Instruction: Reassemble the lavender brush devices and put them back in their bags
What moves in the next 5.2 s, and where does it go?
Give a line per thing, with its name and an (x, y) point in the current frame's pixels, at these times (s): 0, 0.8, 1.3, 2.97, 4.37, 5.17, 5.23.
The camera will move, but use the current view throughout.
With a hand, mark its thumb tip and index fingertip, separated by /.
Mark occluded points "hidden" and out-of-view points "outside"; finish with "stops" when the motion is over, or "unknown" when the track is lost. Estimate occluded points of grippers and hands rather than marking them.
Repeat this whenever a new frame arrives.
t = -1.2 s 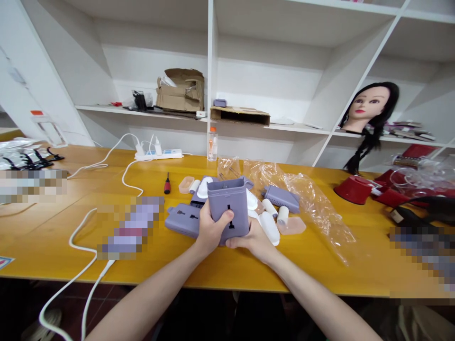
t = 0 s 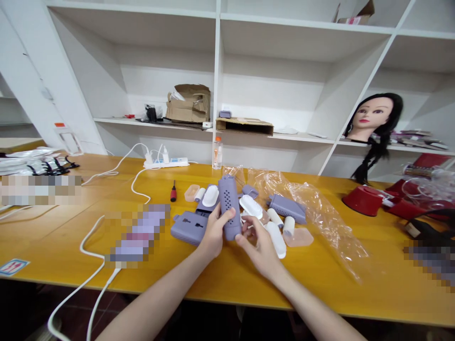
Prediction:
lavender perforated case with keyhole slots: (230, 207) (239, 213) (239, 213) (244, 206) stops
right hand: (237, 235)/(240, 221) (237, 238)/(240, 233) (244, 243)/(240, 231) (251, 239)/(249, 222) (249, 233)/(248, 218) (249, 233)/(249, 221) (249, 233)/(250, 221)

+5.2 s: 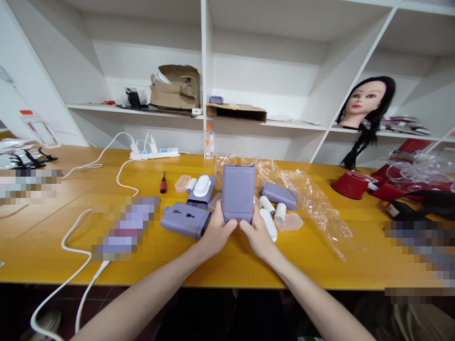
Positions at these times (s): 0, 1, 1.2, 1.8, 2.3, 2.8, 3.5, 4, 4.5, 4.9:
lavender perforated case with keyhole slots: (238, 194) (252, 205) (253, 206) (256, 207) (250, 208) (252, 212) (253, 210) (256, 211) (245, 199) (254, 202)
left hand: (233, 218)/(232, 199) (246, 229)/(243, 208) (252, 235)/(249, 221) (251, 242)/(250, 228) (252, 239)/(251, 226) (253, 243)/(256, 235) (257, 239)/(256, 222) (256, 243)/(256, 226) (241, 220)/(234, 206) (237, 215)/(231, 203)
right hand: (241, 221)/(242, 209) (256, 201)/(255, 196) (255, 203)/(255, 195) (260, 209)/(257, 191) (254, 206)/(244, 188) (256, 207)/(241, 196) (258, 204)/(245, 189) (260, 211)/(248, 191) (247, 209)/(257, 184) (238, 208)/(248, 195)

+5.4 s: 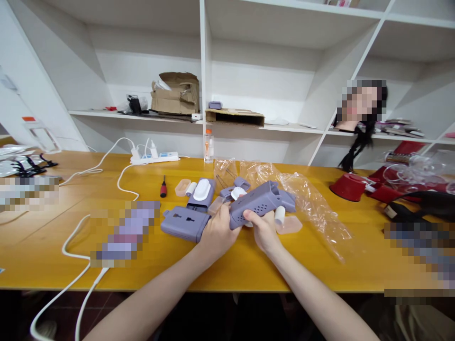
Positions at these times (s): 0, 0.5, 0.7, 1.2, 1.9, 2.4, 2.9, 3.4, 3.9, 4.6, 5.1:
lavender perforated case with keyhole slots: (255, 204) (255, 205) (254, 206) (258, 206) (253, 209) (252, 210) (252, 213) (245, 202) (256, 208) (250, 205) (253, 213)
left hand: (241, 222)/(233, 206) (251, 234)/(230, 203) (250, 235)/(228, 204) (244, 233)/(236, 208) (241, 236)/(245, 219) (241, 236)/(244, 221) (254, 245)/(254, 232) (247, 229)/(242, 215) (242, 227)/(237, 221) (242, 224)/(236, 212) (252, 243)/(255, 224)
right hand: (247, 210)/(250, 197) (270, 212)/(252, 187) (270, 212)/(249, 186) (273, 209)/(255, 188) (267, 210)/(255, 192) (265, 210)/(253, 200) (265, 214)/(256, 204) (250, 206)/(257, 188) (242, 210)/(261, 198) (242, 215)/(265, 193) (265, 209)/(244, 199)

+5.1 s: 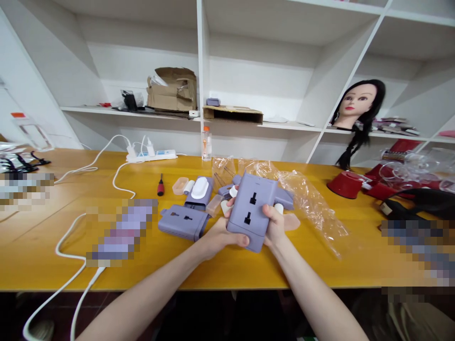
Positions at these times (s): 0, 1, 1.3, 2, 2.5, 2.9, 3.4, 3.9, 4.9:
lavender perforated case with keyhole slots: (252, 211) (254, 208) (252, 202) (258, 204) (254, 211) (252, 213) (256, 215) (252, 211) (252, 212)
left hand: (250, 241)/(253, 222) (253, 235)/(249, 216) (256, 244)/(241, 200) (252, 237)/(244, 206) (252, 246)/(253, 236) (252, 248)/(253, 230) (254, 253)/(252, 236) (253, 239)/(253, 224) (249, 243)/(252, 231)
right hand: (263, 206)/(242, 197) (260, 205)/(243, 196) (247, 206)/(246, 195) (263, 200)/(247, 193) (265, 205)/(243, 195) (260, 212)/(242, 198) (268, 218)/(248, 201) (263, 200)/(245, 196) (260, 209)/(244, 198)

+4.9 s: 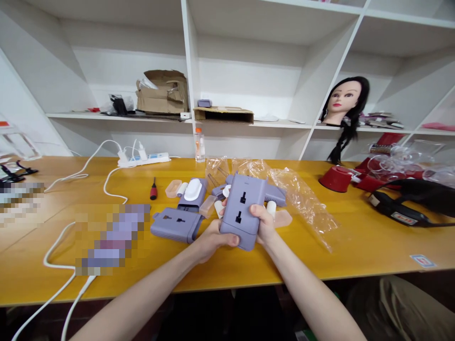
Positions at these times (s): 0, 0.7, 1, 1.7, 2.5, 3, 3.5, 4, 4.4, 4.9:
lavender perforated case with keyhole slots: (242, 210) (240, 206) (234, 200) (233, 200) (241, 207) (242, 208) (241, 210) (243, 203) (243, 205) (234, 200)
left hand: (240, 240)/(244, 229) (242, 233)/(241, 218) (239, 226)/(232, 206) (230, 220)/(222, 206) (240, 235)/(238, 220) (242, 235)/(240, 224) (242, 239)/(244, 228) (247, 236)/(228, 202) (244, 239)/(229, 210) (237, 226)/(222, 197)
right hand: (249, 206)/(234, 197) (249, 199)/(238, 195) (237, 204)/(239, 192) (233, 208)/(241, 191) (247, 194)/(244, 192) (245, 198)/(239, 188) (245, 195)/(234, 194) (239, 202)/(243, 191) (239, 200)/(240, 196) (245, 191)/(235, 186)

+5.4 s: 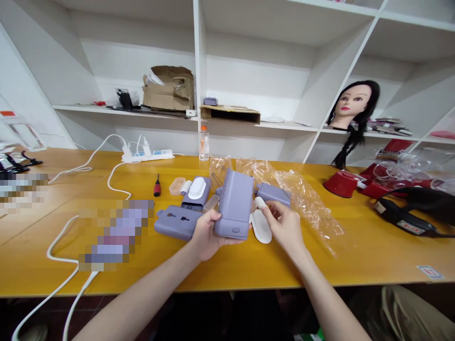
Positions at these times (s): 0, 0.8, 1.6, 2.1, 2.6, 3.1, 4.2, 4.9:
lavender perforated case with keyhole slots: (234, 205) (228, 203) (226, 212) (228, 212) (219, 205) (214, 214) (228, 226) (223, 217)
white oval brush: (261, 226) (261, 226) (261, 226) (261, 226) (261, 230) (259, 214) (241, 213) (225, 208)
translucent pink plastic cover: (285, 222) (281, 222) (285, 227) (286, 229) (291, 231) stops
left hand: (222, 213)/(241, 209) (219, 200)/(237, 202) (224, 207)/(236, 208) (227, 209)/(235, 209) (209, 200)/(219, 194) (204, 196)/(231, 201) (224, 211)/(234, 209) (212, 199)/(230, 197)
right hand: (263, 207)/(262, 206) (285, 226)/(275, 218) (283, 229)/(275, 219) (285, 218)/(281, 208) (252, 220)/(260, 214) (255, 212)/(259, 198) (237, 208)/(240, 192) (226, 225)/(244, 187)

